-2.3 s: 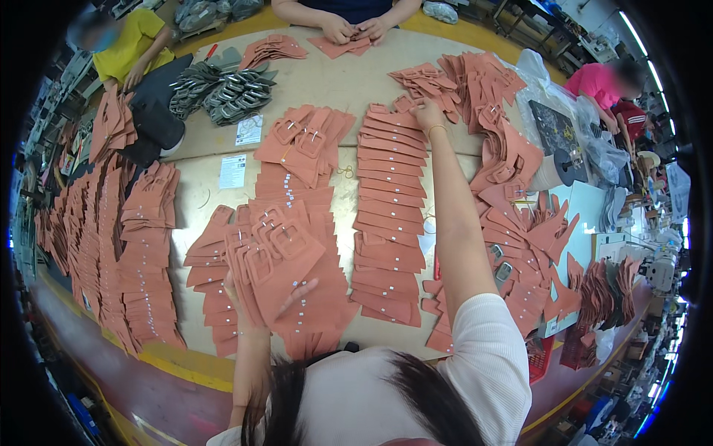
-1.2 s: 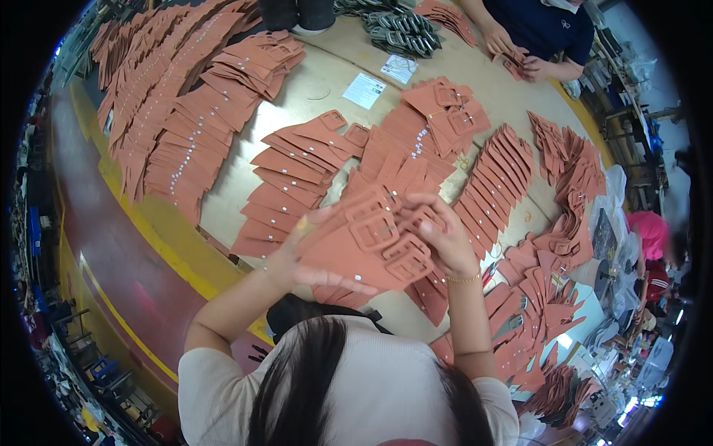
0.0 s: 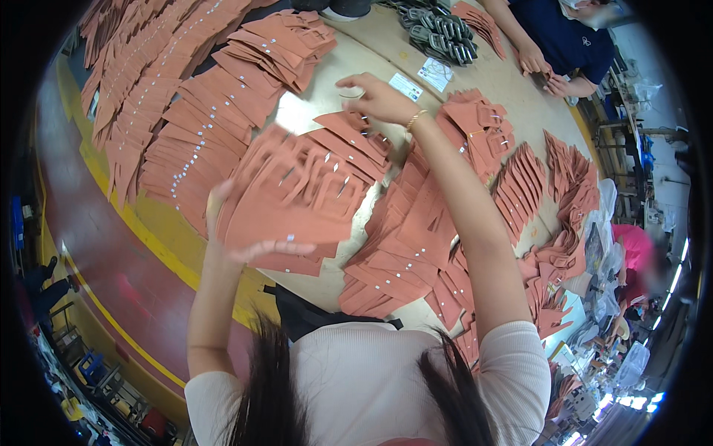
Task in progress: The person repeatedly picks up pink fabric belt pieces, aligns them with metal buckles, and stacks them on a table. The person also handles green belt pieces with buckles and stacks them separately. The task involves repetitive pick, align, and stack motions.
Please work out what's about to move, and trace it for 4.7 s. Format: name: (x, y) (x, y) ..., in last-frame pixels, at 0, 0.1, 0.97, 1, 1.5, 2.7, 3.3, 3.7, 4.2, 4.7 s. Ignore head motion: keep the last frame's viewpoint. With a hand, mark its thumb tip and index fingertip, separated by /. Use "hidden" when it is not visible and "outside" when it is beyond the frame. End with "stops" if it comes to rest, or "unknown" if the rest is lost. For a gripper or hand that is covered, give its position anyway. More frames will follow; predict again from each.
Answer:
bunch of pink buckled pieces: (295, 198) (314, 161) (363, 121) (363, 120) (366, 113) (360, 65) (374, 67) (382, 68) (380, 73) (342, 20)
left hand: (225, 174)/(284, 155) (257, 128)/(318, 120) (347, 88)/(359, 93) (352, 85)/(364, 93) (372, 89)/(370, 94) (362, 35)/(362, 39) (365, 34)/(366, 37) (376, 34)/(378, 32) (383, 48)/(382, 48) outside
right hand: (346, 99)/(338, 85) (375, 75)/(360, 73) (373, 129)/(374, 81) (373, 130)/(372, 82) (386, 122)/(394, 95) (415, 67)/(398, 61) (424, 91)/(438, 72) (433, 86)/(443, 72) (416, 94)/(424, 87) (387, 116)/(394, 107)

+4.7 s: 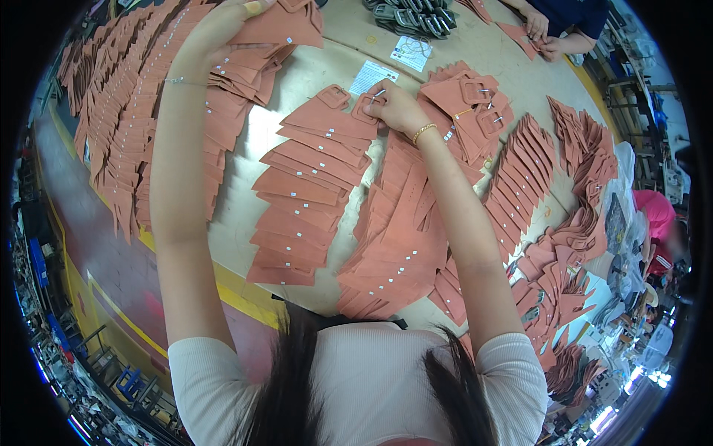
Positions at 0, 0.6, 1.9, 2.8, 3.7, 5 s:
bunch of pink buckled pieces: (284, 22) (344, 51) (365, 30) (378, 22) (344, 75) hidden
left hand: outside (333, 27)/(341, 30) (340, 8)/(348, 3) (353, 13)/(360, 14) (299, 72)/(289, 89) (275, 82)/(273, 88)
right hand: (365, 108)/(373, 97) (394, 64)/(389, 64) (422, 53)/(396, 58) (392, 90)/(405, 80) (519, 194)/(517, 186) (556, 165)/(549, 167)

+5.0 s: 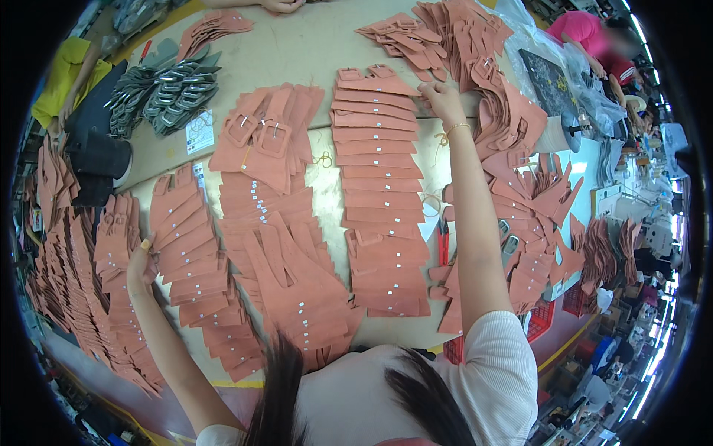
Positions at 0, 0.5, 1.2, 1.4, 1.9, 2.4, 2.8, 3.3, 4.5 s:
pink piece with two buckles: hidden hidden hidden hidden hidden hidden hidden (188, 259) (190, 241)
pink piece with two buckles: hidden hidden hidden hidden hidden hidden (384, 118) (378, 109) (383, 94)
left hand: (152, 233)/(156, 236) (151, 234)/(155, 235) (152, 239)/(160, 235) (156, 232)/(165, 232) (159, 227)/(168, 228) (161, 223)/(171, 224) (159, 254)/(162, 252) (161, 272)/(159, 258) (161, 259)/(159, 253)
right hand: (419, 84)/(418, 91) (413, 78)/(415, 99) (424, 85)/(422, 98) (431, 82)/(426, 91) (444, 77)/(430, 91) (445, 78)/(434, 90) (439, 94)/(422, 105) (413, 111)/(413, 118) (422, 74)/(414, 76)

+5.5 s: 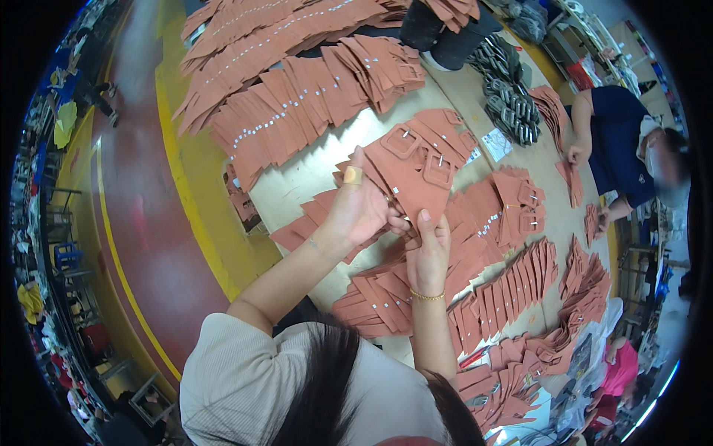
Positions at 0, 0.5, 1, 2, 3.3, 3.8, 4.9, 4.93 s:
pink piece with two buckles: (412, 173) (372, 171) (283, 188) (291, 207) stops
left hand: (371, 155)/(404, 161) (357, 163)/(360, 151) (270, 176)/(275, 168) (289, 159)/(279, 156) (355, 118)/(352, 115) (355, 124)/(350, 121) (375, 122)/(368, 118) (375, 122)/(369, 118)
right hand: (426, 210)/(415, 201) (385, 215)/(374, 214) (364, 238)/(359, 240) (445, 271)/(438, 268) (536, 301)/(536, 300) (530, 291)/(532, 289) (547, 289)/(550, 294) (548, 288)/(551, 295)

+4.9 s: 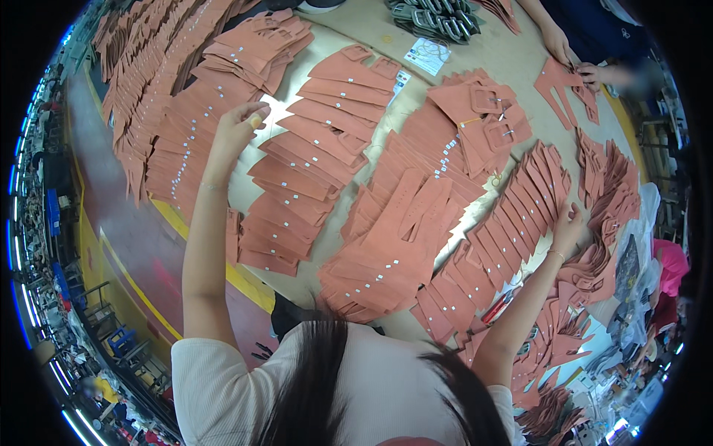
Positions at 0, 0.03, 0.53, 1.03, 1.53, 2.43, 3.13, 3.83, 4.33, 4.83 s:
pink piece with two buckles: (338, 106) (338, 106) (338, 106) (348, 101) (280, 86) hidden hidden hidden hidden hidden
pink piece with two buckles: (546, 182) (546, 182) (546, 181) (573, 183) (579, 147) (286, 167) (231, 213) (227, 225) stops
left hand: (267, 109)/(266, 106) (266, 110)/(267, 106) (291, 90)/(287, 87) (320, 83)/(311, 83) (249, 62)/(277, 50) (247, 175)/(240, 144) (215, 205)/(211, 193) (292, 95)/(286, 83) (301, 85)/(288, 77) (301, 86)/(292, 74)
right hand: (566, 201)/(571, 205) (567, 199)/(573, 205) (560, 189)/(567, 199) (571, 184)/(580, 193) (600, 187)/(605, 173) (340, 191)/(354, 175) (373, 223)/(375, 216) (554, 243)/(552, 238) (568, 207)/(568, 204) (551, 208)/(555, 210)

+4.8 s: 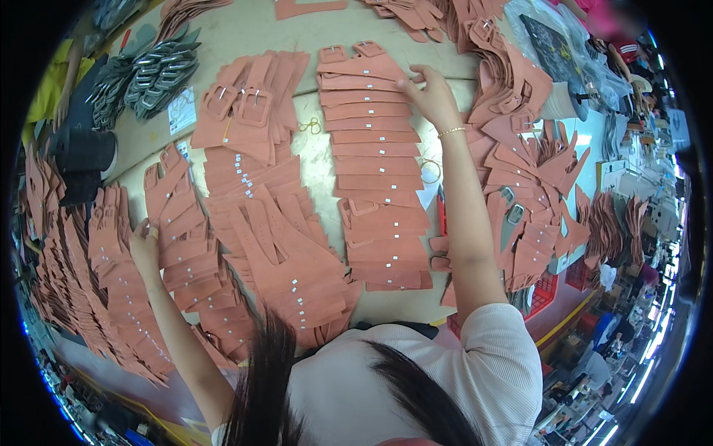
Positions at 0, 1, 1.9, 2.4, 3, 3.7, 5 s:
pink piece with two buckles: (169, 184) (150, 184) (153, 268) hidden hidden hidden hidden
pink piece with two buckles: (363, 67) (436, 85) (155, 268) (201, 333) (208, 337) stops
pink piece with two buckles: hidden hidden hidden (171, 206) (171, 206) (171, 206) (158, 271)
pink piece with two buckles: hidden hidden hidden hidden (304, 117) (361, 66) (165, 181)
left hand: (154, 221)/(145, 218) (135, 187)/(137, 179) (145, 298)/(127, 276) (187, 340)/(182, 336) (163, 317)/(161, 318) (160, 228)/(153, 226) (150, 279)/(151, 251)
right hand: (400, 82)/(410, 77) (455, 56)/(450, 59) (197, 274)/(207, 272) (241, 267)/(247, 267) (333, 159)/(334, 166) (387, 58)/(404, 51) (208, 197)/(213, 186)

